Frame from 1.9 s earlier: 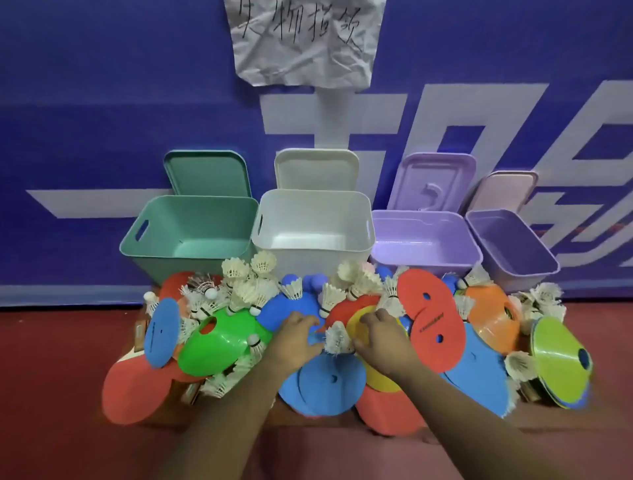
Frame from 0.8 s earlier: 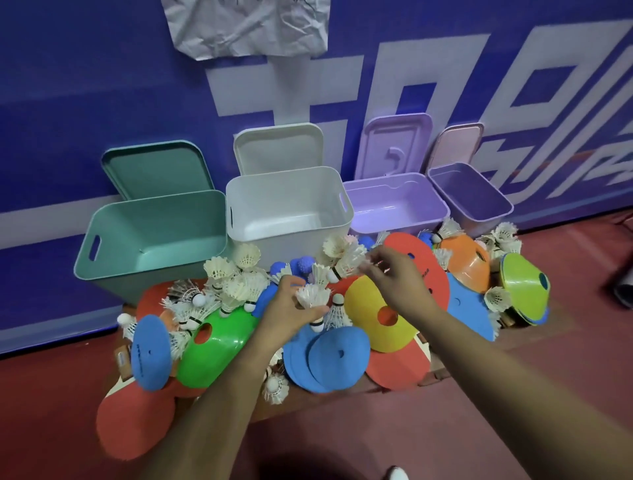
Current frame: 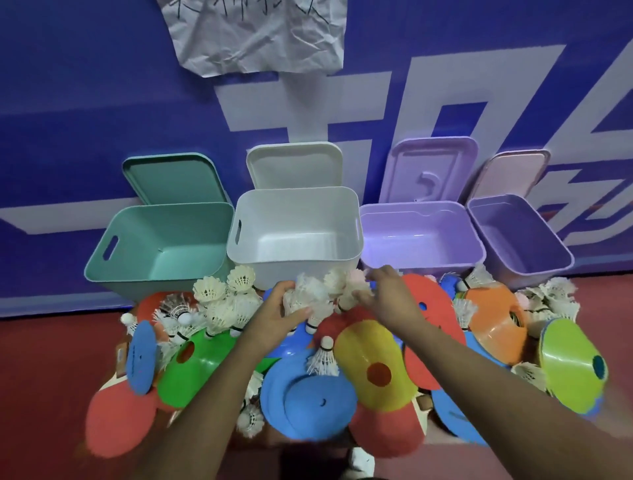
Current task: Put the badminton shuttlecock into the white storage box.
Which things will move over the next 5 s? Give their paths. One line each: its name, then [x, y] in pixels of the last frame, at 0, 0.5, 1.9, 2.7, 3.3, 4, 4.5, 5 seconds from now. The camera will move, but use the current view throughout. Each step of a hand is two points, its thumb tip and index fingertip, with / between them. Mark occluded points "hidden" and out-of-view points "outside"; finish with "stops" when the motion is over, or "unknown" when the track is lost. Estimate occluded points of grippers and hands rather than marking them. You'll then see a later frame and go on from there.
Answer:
white shuttlecock: [301, 300] [294, 283] [283, 256] stops
white shuttlecock: [313, 291] [304, 277] [293, 254] stops
white shuttlecock: [356, 285] [342, 247] [303, 252] stops
white shuttlecock: [277, 303] [277, 303] [277, 303] [277, 303] [276, 287] [285, 276] [302, 274] [301, 280]
white shuttlecock: hidden hidden [308, 297] [308, 297] [312, 291] [319, 256] [314, 265] [306, 268]
white shuttlecock: hidden hidden hidden hidden hidden [338, 283] [338, 283] [350, 292]
left hand: [311, 310]/[302, 290] [309, 294]/[298, 271] [276, 302]/[275, 293] [272, 292]/[276, 292] [275, 300]/[270, 286] [273, 282]/[284, 269] [305, 289]/[306, 266] [305, 297]/[302, 272]
right hand: [357, 292]/[367, 280] [354, 252]/[356, 251] [323, 298]/[327, 292] [329, 292]/[328, 293] [331, 295]/[330, 295] [344, 259]/[342, 260] [329, 260]/[329, 263] [368, 297]/[367, 298]

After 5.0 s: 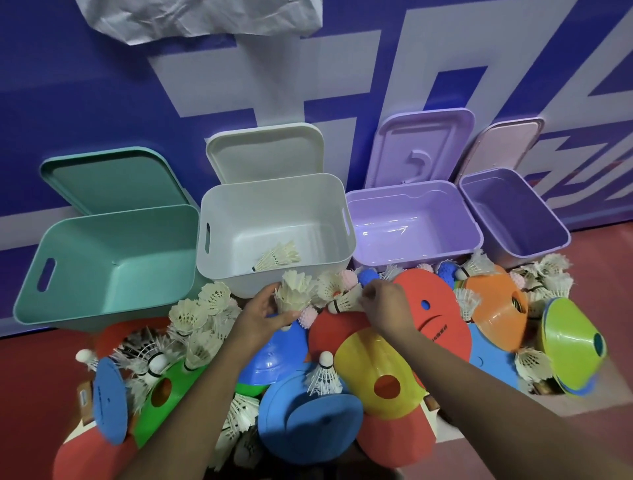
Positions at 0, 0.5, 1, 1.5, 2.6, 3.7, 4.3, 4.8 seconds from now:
white shuttlecock: [292, 296] [283, 269] [258, 237] hidden hidden hidden hidden hidden
white shuttlecock: [297, 285] [289, 258] [269, 234] hidden hidden hidden hidden hidden
white shuttlecock: [347, 301] [343, 243] [284, 231] hidden hidden hidden hidden hidden
white shuttlecock: hidden [324, 302] [324, 302] [324, 302] [302, 316] [124, 341] [130, 332] [148, 342]
white shuttlecock: hidden hidden [315, 286] [315, 286] [302, 270] [141, 332] [143, 325] [158, 337]
white shuttlecock: hidden hidden hidden hidden hidden [184, 318] [173, 301] [172, 331]
left hand: [298, 314]/[291, 285] [289, 292]/[284, 263] [269, 252]/[263, 227] [274, 274]/[278, 267] [288, 319]/[290, 319] [138, 349]/[135, 319] [145, 340]/[139, 313] [164, 361]/[165, 316]
right hand: [366, 302]/[365, 303] [365, 244]/[370, 248] [301, 232]/[302, 232] [327, 263]/[324, 258] [321, 265]/[324, 266] [186, 326]/[191, 322] [190, 306]/[189, 304] [178, 345]/[181, 333]

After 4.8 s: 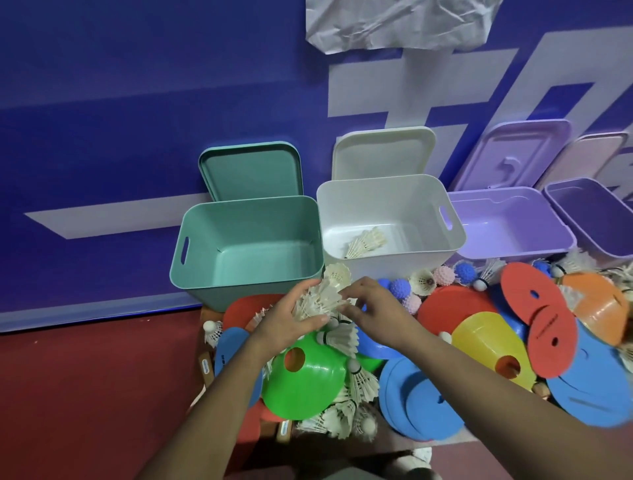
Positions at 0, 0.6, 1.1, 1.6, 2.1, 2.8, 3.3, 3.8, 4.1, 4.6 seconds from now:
white shuttlecock: [311, 304] [306, 305] [343, 289] [370, 225] [371, 242] hidden hidden hidden hidden hidden
white shuttlecock: [318, 300] [313, 299] [351, 284] [377, 225] [377, 240] hidden hidden hidden hidden hidden
white shuttlecock: [329, 296] [321, 294] [360, 280] [386, 223] [382, 239] hidden hidden hidden hidden hidden
white shuttlecock: [339, 338] [340, 339] [393, 276] [398, 221] [389, 238] hidden hidden hidden hidden hidden
white shuttlecock: hidden hidden hidden [319, 311] [319, 311] [333, 303] [353, 282] [318, 299] [327, 300] [350, 291]
white shuttlecock: hidden [350, 312] [350, 312] [350, 312] [350, 312] [350, 312] [350, 312] [350, 307] [377, 273] [416, 286]
left hand: [329, 320]/[323, 283] [323, 312]/[313, 281] [362, 304]/[355, 270] [370, 239]/[370, 204] [361, 243]/[361, 228] [329, 296]/[335, 282] [358, 299]/[340, 258] [328, 314]/[319, 297] [337, 312]/[328, 299] [357, 300]/[347, 288]
right hand: [339, 307]/[336, 298] [351, 341]/[365, 355] [408, 269]/[415, 274] [405, 207]/[415, 214] [401, 229]/[399, 232] [352, 273]/[358, 284] [371, 273]/[374, 285] [357, 308]/[370, 307] [383, 276]/[393, 280] [418, 284]/[422, 288]

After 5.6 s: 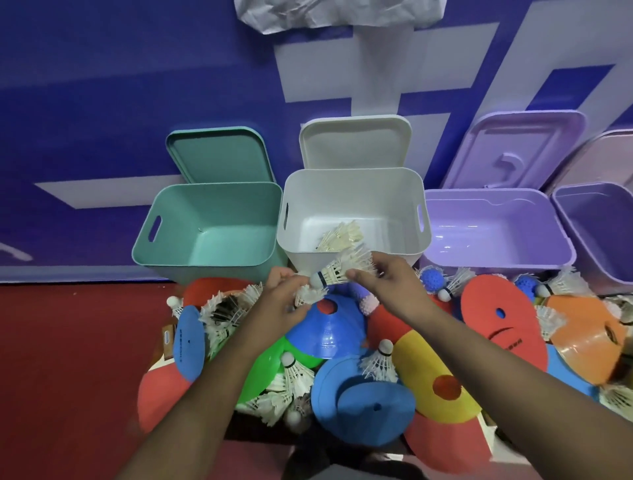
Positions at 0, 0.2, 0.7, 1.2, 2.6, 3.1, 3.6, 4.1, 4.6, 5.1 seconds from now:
white shuttlecock: [309, 293] [323, 282] [337, 223] [340, 243] hidden hidden hidden hidden hidden hidden
white shuttlecock: [342, 267] [354, 256] [368, 219] [354, 244] hidden hidden hidden hidden hidden hidden
white shuttlecock: hidden hidden [298, 287] [298, 287] [315, 286] [348, 279] [388, 277] [357, 294] [321, 317] [331, 330]
white shuttlecock: [384, 284] [384, 284] [384, 284] [384, 284] [381, 279] [394, 277] [400, 300] [363, 292] [325, 313] [338, 326]
white shuttlecock: [380, 362] [380, 362] [380, 362] [380, 362] [380, 362] [380, 362] [380, 362] [380, 362] [373, 344] [358, 319]
left hand: [307, 306]/[314, 284] [325, 296]/[327, 273] [341, 233]/[344, 212] [330, 254]/[333, 242] [309, 286]/[312, 276] [339, 280]/[338, 277] [395, 280]/[391, 259] [366, 314]/[355, 285] [334, 338]/[323, 306] [324, 352]/[342, 310]
right hand: [348, 270]/[357, 279] [362, 257]/[387, 266] [376, 214]/[392, 222] [363, 235]/[361, 238] [381, 284]/[391, 275] [397, 285]/[407, 278] [402, 312]/[416, 270] [395, 317]/[402, 310] [392, 336]/[393, 331] [363, 343]/[349, 307]

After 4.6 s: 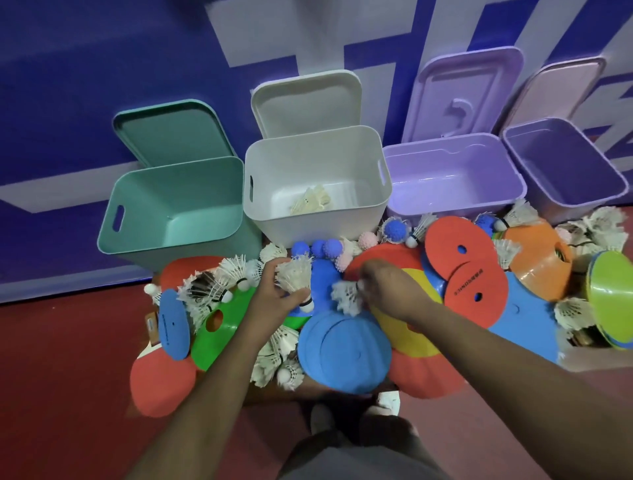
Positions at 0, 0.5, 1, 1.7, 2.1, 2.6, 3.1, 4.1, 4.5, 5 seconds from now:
white shuttlecock: [294, 276] [304, 285] [269, 297] [230, 290] [218, 287] [215, 292] [240, 276] [290, 182] [297, 193] hidden
white shuttlecock: [298, 272] [309, 281] [273, 293] [236, 285] [225, 280] [222, 285] [249, 270] [300, 179] [305, 191] hidden
white shuttlecock: [348, 296] [326, 270] [290, 271] [241, 269] [234, 271] [230, 276] [256, 266] [313, 174] [314, 188] hidden
white shuttlecock: [281, 337] [281, 337] [281, 337] [281, 337] [278, 329] [273, 316] [273, 257] [331, 171] [324, 189] hidden
left hand: [308, 292]/[293, 265] [298, 305]/[310, 264] [268, 316]/[277, 277] [238, 293]/[234, 282] [227, 291]/[223, 277] [224, 294]/[217, 282] [250, 286]/[245, 268] [307, 184]/[300, 173] [292, 202]/[289, 179] [268, 218]/[270, 209]
right hand: [364, 284]/[364, 280] [332, 290]/[315, 257] [284, 270]/[301, 244] [243, 274]/[240, 260] [263, 334]/[275, 311] [263, 310]/[271, 304] [280, 275]/[254, 228] [322, 168]/[325, 166] [327, 187]/[322, 173] [330, 217]/[322, 205]

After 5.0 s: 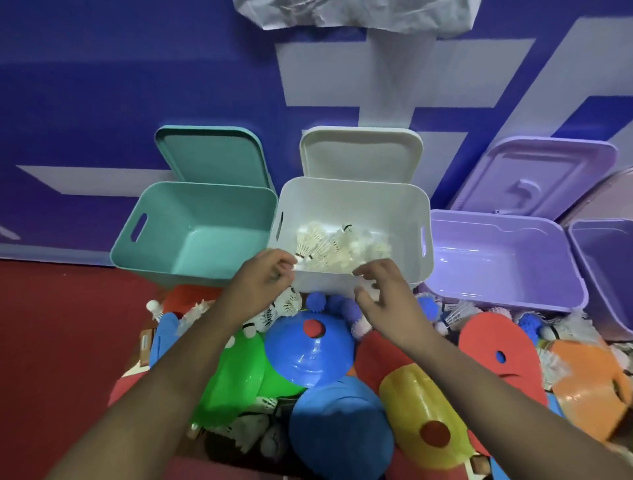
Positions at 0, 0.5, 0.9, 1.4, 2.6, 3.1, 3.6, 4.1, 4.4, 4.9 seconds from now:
black-feathered shuttlecock: hidden hidden [206, 326] [203, 318] [181, 321] [152, 316] [164, 313] [187, 312] [210, 298] [287, 227]
white shuttlecock: hidden hidden [250, 310] [249, 315] [188, 304] [159, 301] [175, 301] [203, 304] [231, 292] [302, 225]
white shuttlecock: hidden hidden hidden hidden hidden [207, 311] [225, 297] [213, 299] [236, 277] [319, 226]
left hand: [291, 276]/[296, 266] [225, 336]/[227, 314] [197, 328]/[199, 308] [192, 327]/[193, 321] [181, 336]/[184, 303] [147, 322]/[154, 300] [161, 323]/[166, 301] [198, 330]/[205, 297] [221, 313]/[226, 283] [294, 236]/[298, 210]
right hand: [359, 292]/[353, 276] [259, 341]/[266, 321] [244, 327]/[264, 309] [249, 331]/[265, 323] [182, 317]/[177, 330] [212, 334]/[232, 321] [248, 316]/[245, 324] [237, 331]/[233, 336] [257, 314]/[245, 272] [334, 229]/[340, 212]

